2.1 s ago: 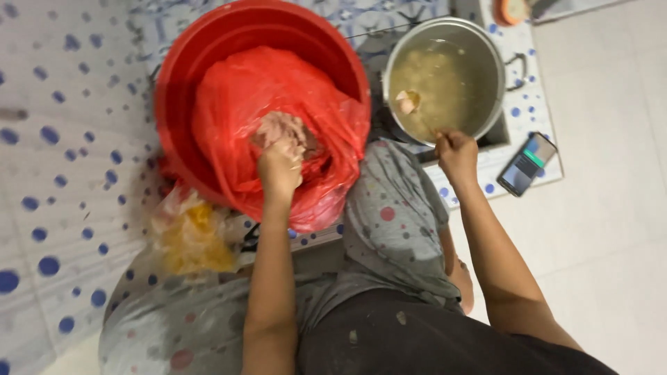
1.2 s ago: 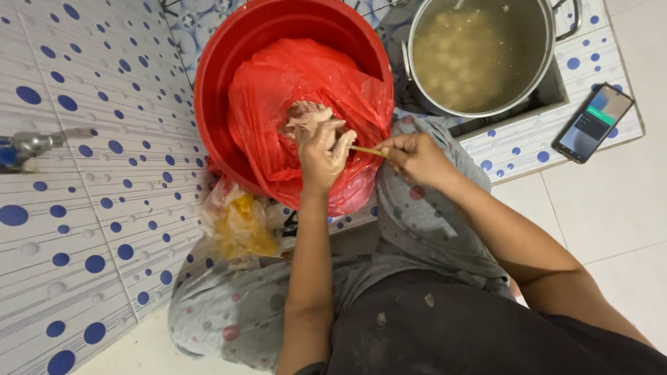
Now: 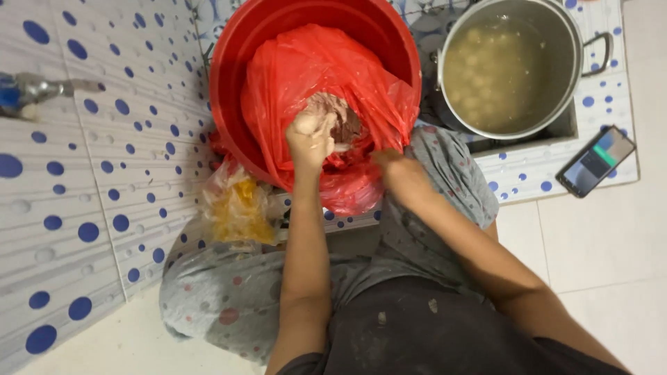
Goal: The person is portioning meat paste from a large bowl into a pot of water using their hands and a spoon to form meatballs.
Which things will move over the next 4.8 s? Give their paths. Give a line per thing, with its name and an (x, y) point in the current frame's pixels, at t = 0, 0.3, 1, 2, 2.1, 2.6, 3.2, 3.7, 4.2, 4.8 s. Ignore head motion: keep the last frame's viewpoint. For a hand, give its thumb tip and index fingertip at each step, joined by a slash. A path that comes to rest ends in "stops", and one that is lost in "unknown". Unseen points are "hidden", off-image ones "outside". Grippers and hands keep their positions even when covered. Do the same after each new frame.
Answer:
gold metal spoon: (360, 152) (387, 133) (392, 111) (409, 120) (451, 104) (443, 95) (378, 151) (395, 128) (394, 120) (391, 120)
pink meat paste: (325, 118) (318, 116) (315, 119) (325, 112) (325, 112) (329, 115) (344, 114) (337, 118) (324, 117) (314, 124)
raw meatball: hidden hidden hidden (386, 107) (434, 87) hidden hidden hidden hidden hidden
left hand: (332, 114)/(322, 112) (325, 106)/(320, 102) (345, 117)/(336, 106) (346, 129)/(342, 129) (346, 128)/(341, 130) (352, 117)/(337, 119) (354, 119)/(356, 116) (319, 119)/(314, 123) (325, 117)/(329, 109) (344, 123)/(339, 115)
right hand: (382, 163)/(372, 160) (417, 151)/(408, 144) (429, 140)/(417, 131) (442, 138)/(436, 139) (479, 121)/(472, 131) (470, 119)/(463, 124) (405, 155)/(397, 156) (417, 152)/(410, 147) (416, 146)/(409, 140) (413, 146)/(408, 139)

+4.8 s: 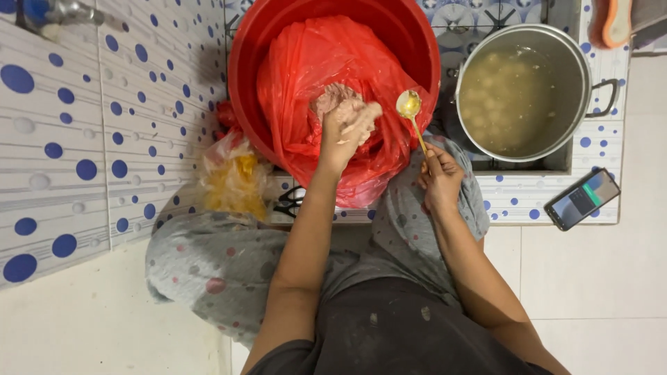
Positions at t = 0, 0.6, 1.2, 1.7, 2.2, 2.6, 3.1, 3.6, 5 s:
gold metal spoon: (415, 122) (425, 110) (371, 114) (440, 132) (516, 92) (389, 157) (397, 154) (375, 136) (421, 123)
raw meatball: hidden hidden (350, 115) (422, 116) hidden hidden hidden hidden hidden
left hand: (373, 114)/(369, 105) (364, 107)/(367, 97) (372, 123)/(364, 121) (365, 133)/(365, 127) (365, 125)/(361, 123) (385, 135)/(395, 122) (309, 84)/(332, 108) (328, 81)/(343, 94) (367, 94)/(371, 94)
right hand: (431, 151)/(427, 144) (445, 146)/(439, 136) (406, 145)/(393, 134) (469, 156)/(462, 158) (519, 130)/(517, 118) (419, 168)/(411, 166) (425, 181)/(415, 169) (410, 165)/(396, 150) (437, 154)/(433, 143)

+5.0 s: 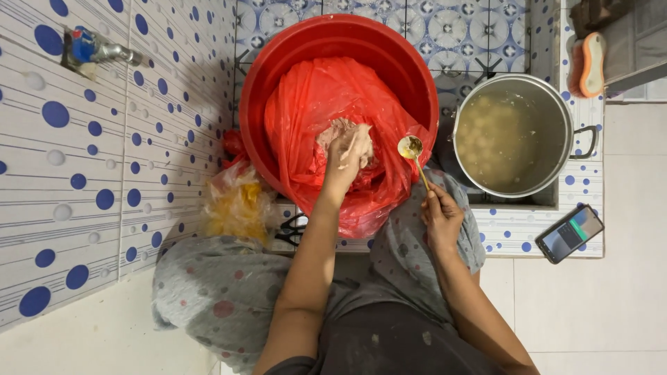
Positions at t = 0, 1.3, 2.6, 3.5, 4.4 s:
gold metal spoon: (418, 164) (384, 158) (519, 155) (538, 183) (452, 173)
pink meat paste: (345, 141) (346, 141) (340, 137) (366, 138) (358, 150)
raw meatball: hidden (360, 150) (504, 154) hidden hidden
left hand: (369, 137)/(372, 137) (376, 154)/(373, 152) (355, 157)/(355, 154) (372, 150)/(366, 120) (371, 146)/(361, 125)
right hand: (432, 192)/(429, 182) (416, 188)/(405, 177) (536, 187)/(534, 176) (540, 218)/(534, 215) (459, 205)/(453, 196)

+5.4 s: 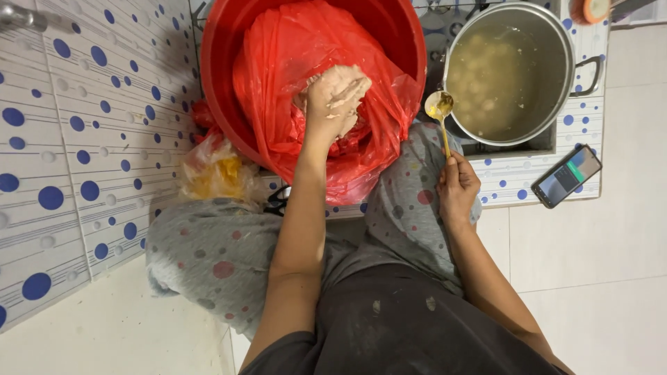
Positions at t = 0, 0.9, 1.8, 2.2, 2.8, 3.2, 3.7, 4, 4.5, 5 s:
gold metal spoon: (443, 123) (443, 126) (428, 96) (385, 73) (387, 120) (491, 98) (388, 134) (388, 117) (405, 115) (423, 111)
pink meat paste: (337, 92) (335, 90) (332, 91) (337, 91) (323, 98) (336, 98) (346, 97) (341, 88) (335, 100) (348, 96)
raw meatball: hidden hidden hidden (347, 86) (367, 111) (478, 89) hidden hidden hidden hidden
left hand: (363, 89)/(360, 79) (358, 88)/(351, 86) (359, 74)/(356, 88) (371, 93)/(362, 85) (359, 112)/(355, 108) (358, 103)/(352, 107) (369, 107)/(361, 81) (380, 95)/(380, 90) (332, 87)/(323, 81) (350, 85)/(347, 78)
right hand: (453, 158)/(445, 151) (452, 160)/(444, 154) (451, 136)/(443, 129) (424, 115)/(416, 100) (427, 139)/(419, 136) (506, 121)/(503, 115) (425, 147)/(418, 146) (418, 127)/(412, 129) (432, 142)/(424, 136) (440, 145)/(433, 139)

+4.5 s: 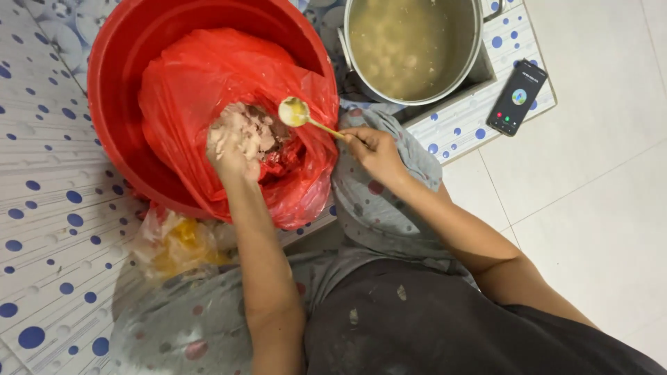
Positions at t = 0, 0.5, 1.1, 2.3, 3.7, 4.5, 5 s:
gold metal spoon: (312, 122) (328, 109) (323, 114) (250, 131) (415, 67) (335, 106) (338, 107)
pink meat paste: (244, 132) (248, 129) (242, 136) (230, 141) (243, 135) (235, 133) (239, 139)
left hand: (235, 121)/(223, 120) (244, 117)/(238, 112) (257, 116)/(250, 109) (261, 130)/(254, 131) (271, 155)/(259, 143) (190, 130)/(205, 124) (231, 127)/(226, 128)
right hand: (348, 137)/(339, 134) (359, 134)/(350, 131) (352, 137)/(345, 132) (301, 148)/(288, 144) (443, 86)/(436, 81) (364, 134)/(356, 126) (364, 134)/(357, 127)

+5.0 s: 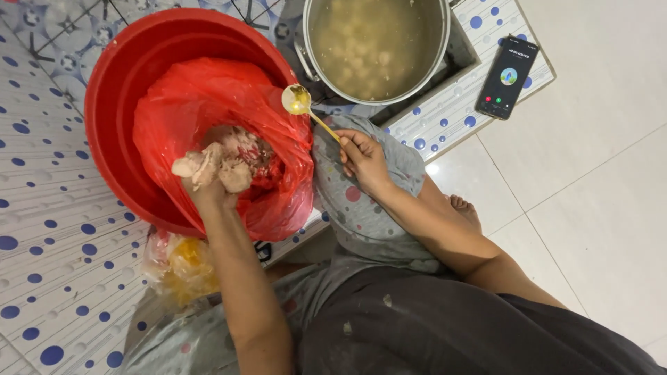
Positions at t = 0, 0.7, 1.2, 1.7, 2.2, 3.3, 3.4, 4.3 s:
gold metal spoon: (313, 116) (312, 113) (311, 116) (312, 114) (298, 89) (258, 164) (275, 147) (379, 42)
pink meat paste: (223, 161) (224, 167) (218, 168) (211, 170) (214, 169) (223, 156) (226, 158) (231, 145)
raw meatball: hidden hidden hidden hidden hidden (236, 166) (250, 148) hidden
left hand: (213, 152)/(209, 154) (215, 148)/(219, 150) (232, 158)/(219, 153) (230, 155)/(216, 145) (225, 160)/(211, 151) (256, 156)/(254, 153) (248, 157)/(252, 155) (235, 148)/(237, 148)
right hand: (342, 139)/(335, 133) (344, 135)/(337, 129) (343, 136)/(335, 131) (343, 133)/(337, 130) (336, 115)/(329, 111) (297, 156)/(292, 159) (314, 145)/(312, 150) (406, 70)/(399, 66)

